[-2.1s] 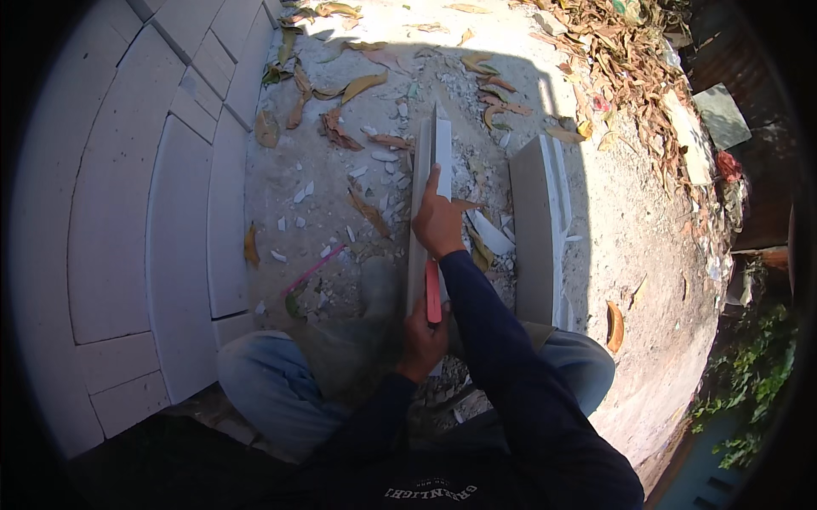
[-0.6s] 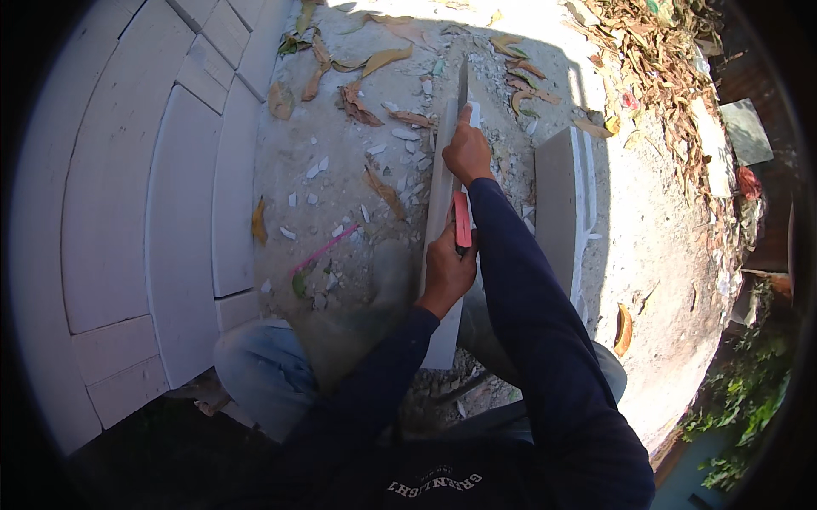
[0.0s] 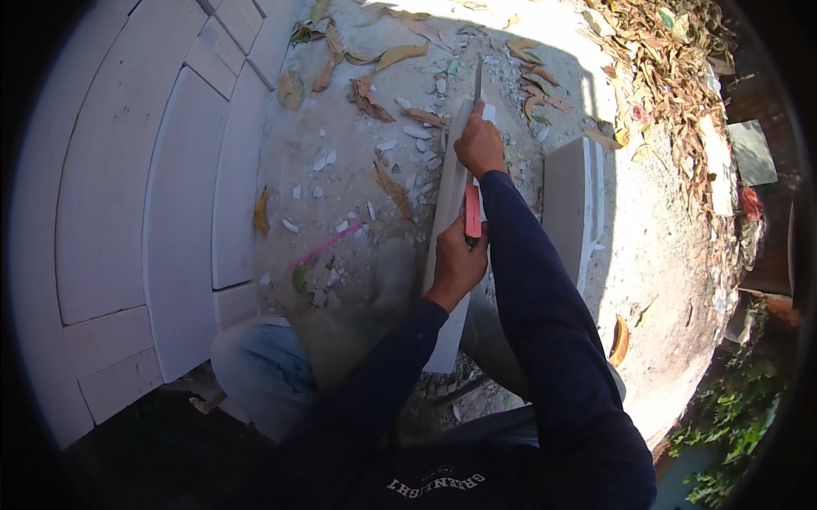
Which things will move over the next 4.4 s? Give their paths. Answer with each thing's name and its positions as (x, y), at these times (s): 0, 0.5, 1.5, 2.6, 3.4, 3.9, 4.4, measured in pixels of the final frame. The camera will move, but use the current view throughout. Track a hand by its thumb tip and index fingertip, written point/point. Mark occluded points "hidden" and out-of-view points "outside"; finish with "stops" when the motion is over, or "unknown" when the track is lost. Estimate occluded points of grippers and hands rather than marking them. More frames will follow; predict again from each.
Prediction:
hand saw with red handle: (472, 176) (466, 209) (456, 272) (473, 192) (456, 320) (466, 260) (467, 233)
left hand: (485, 223)/(480, 220) (477, 260)/(473, 252) (465, 333)/(463, 316) (486, 241)/(484, 237) (464, 384)/(461, 374) (480, 346)/(472, 341) (485, 323)/(478, 317)
right hand: (468, 136)/(489, 102) (464, 166)/(488, 128) (454, 225)/(478, 179) (465, 151)/(486, 115) (453, 268)/(479, 216) (469, 184)/(490, 138) (471, 163)/(489, 121)

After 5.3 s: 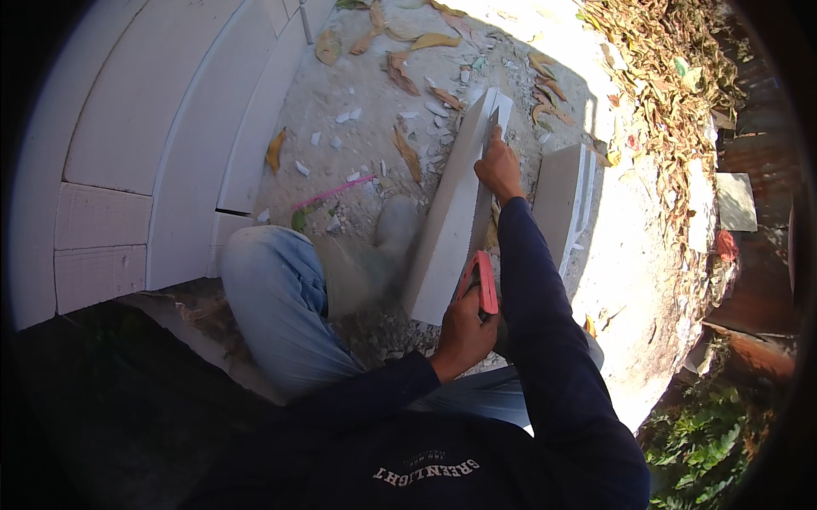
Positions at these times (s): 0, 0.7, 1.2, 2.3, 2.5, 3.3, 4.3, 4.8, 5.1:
hand saw with red handle: (481, 219) (488, 198) (487, 172) (465, 266) (458, 288) (474, 224) (462, 284) (480, 237) (475, 226)
left hand: (498, 303)/(491, 293) (511, 281)/(500, 275) (513, 238)/(501, 236) (483, 362)/(472, 354) (473, 392)/(460, 379) (500, 311)/(483, 311) (491, 397)/(475, 373) (509, 341)/(489, 325) (511, 325)/(488, 315)
right hand: (487, 161)/(503, 128) (499, 140)/(517, 110) (495, 118)/(511, 94) (471, 202)/(492, 165) (472, 220)/(497, 182) (485, 164)/(505, 133) (478, 207)/(497, 171) (492, 161)/(509, 130) (489, 154)/(503, 126)

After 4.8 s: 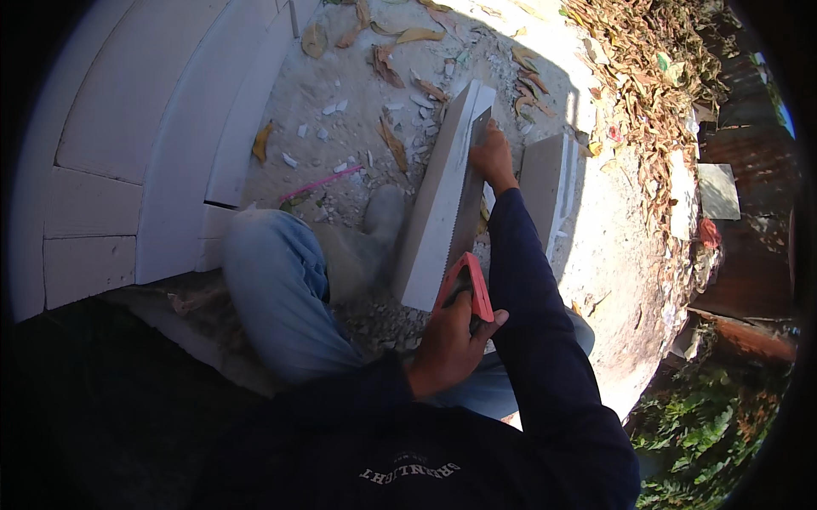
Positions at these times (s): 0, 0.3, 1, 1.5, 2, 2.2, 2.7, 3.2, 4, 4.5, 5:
hand saw with red handle: (467, 219) (462, 209) (458, 230) (446, 266) (457, 214) (452, 213) (437, 265) (466, 192) (462, 186) (461, 184) (456, 194)
left hand: (503, 316)/(482, 303) (504, 300)/(480, 293) (499, 327)/(474, 318) (477, 380)/(457, 356) (483, 299)/(471, 295) (484, 294)/(467, 292) (469, 372)/(444, 359) (481, 276)/(468, 275) (471, 233)/(463, 242) (471, 231)/(462, 239) (461, 244)/(453, 244)
right hand: (476, 148)/(492, 119) (473, 141)/(486, 115) (467, 161)/(480, 136) (462, 192)/(480, 156) (469, 144)/(487, 114) (463, 146)/(478, 121) (453, 189)/(471, 159) (488, 128)/(510, 100) (465, 140)/(492, 111) (466, 136)/(491, 110) (460, 146)/(491, 118)

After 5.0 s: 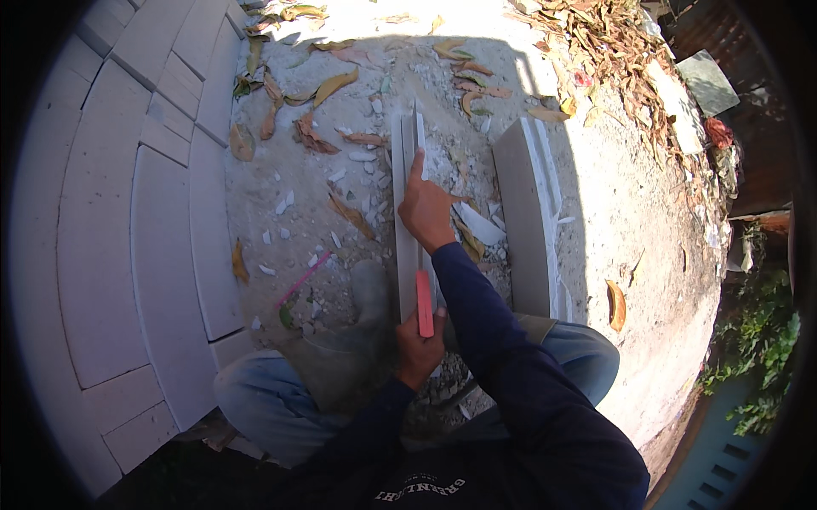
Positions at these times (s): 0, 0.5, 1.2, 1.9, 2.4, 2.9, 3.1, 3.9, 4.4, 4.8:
hand saw with red handle: (421, 258) (420, 261) (420, 230) (418, 257) (425, 223) (425, 181) (428, 240) (430, 236) (428, 259) (425, 186)
left hand: (442, 310)/(437, 310) (440, 312)/(436, 319) (442, 282)/(437, 296) (438, 308)/(433, 320) (451, 278)/(447, 290) (452, 239)/(447, 241) (459, 303)/(455, 299) (460, 294)/(457, 297) (460, 321)/(456, 319) (456, 243)/(452, 248)
right hand: (410, 199)/(429, 153) (412, 199)/(430, 155) (412, 171)/(427, 131) (411, 190)/(425, 150) (416, 170)/(430, 130) (416, 137)/(428, 101) (421, 189)/(431, 145) (426, 179)/(434, 138) (425, 203)/(431, 158) (416, 144)/(424, 110)

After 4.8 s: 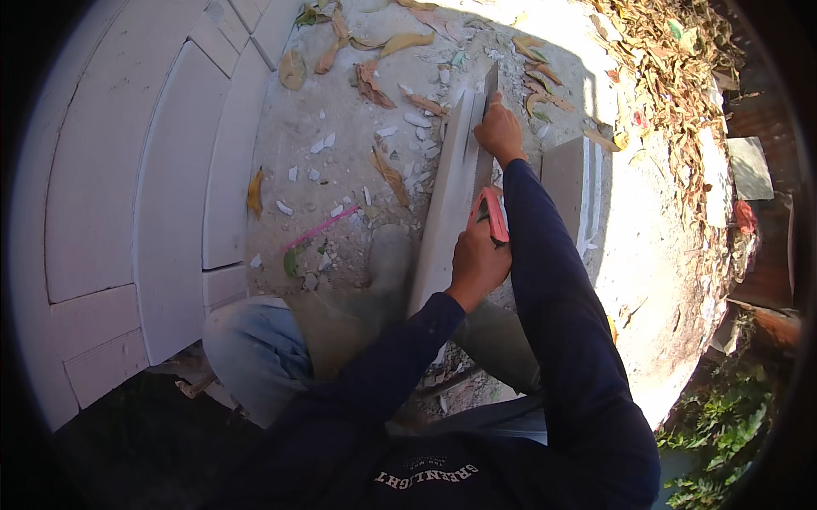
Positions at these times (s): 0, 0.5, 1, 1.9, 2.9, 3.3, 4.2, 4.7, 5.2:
hand saw with red handle: (485, 170) (484, 169) (481, 240) (462, 290) (477, 279) (480, 248) (468, 282) (465, 290) (463, 303)
left hand: (505, 235)/(499, 239) (504, 234)/(499, 235) (499, 318)/(493, 322) (469, 367)/(464, 370) (483, 368)/(476, 369) (491, 330)/(484, 332) (478, 367)/(475, 366) (468, 368)/(470, 359) (470, 379)/(465, 380)
right hand: (483, 124)/(501, 95) (485, 125)/(504, 95) (485, 186)/(505, 143) (470, 224)/(493, 180) (479, 217)/(500, 172) (485, 187)/(506, 147) (476, 217)/(497, 175) (472, 224)/(498, 183) (468, 235)/(494, 193)

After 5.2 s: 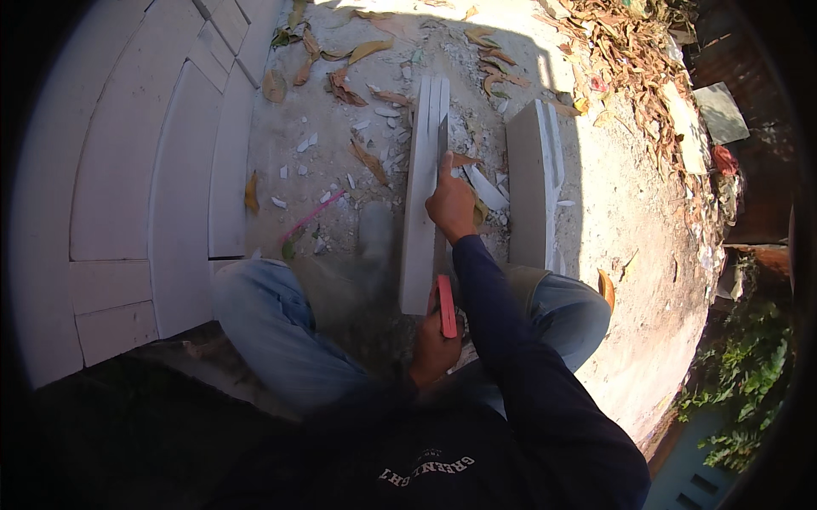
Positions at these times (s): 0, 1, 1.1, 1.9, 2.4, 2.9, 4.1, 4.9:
hand saw with red handle: (442, 250) (444, 260) (445, 264) (442, 187) (453, 218) (445, 246) (443, 254) (443, 175)
left hand: (460, 319)/(457, 322) (465, 335)/(460, 334) (464, 336)/(460, 333) (468, 245)/(463, 247) (486, 289)/(480, 286) (475, 331)/(467, 323) (478, 332)/(473, 336) (467, 243)/(465, 241)
right hand: (438, 195)/(454, 155) (443, 207)/(457, 163) (445, 211)/(459, 167) (441, 137)/(453, 104) (443, 160)/(455, 123) (450, 178)/(466, 132) (440, 197)/(452, 154) (447, 113)/(463, 86)

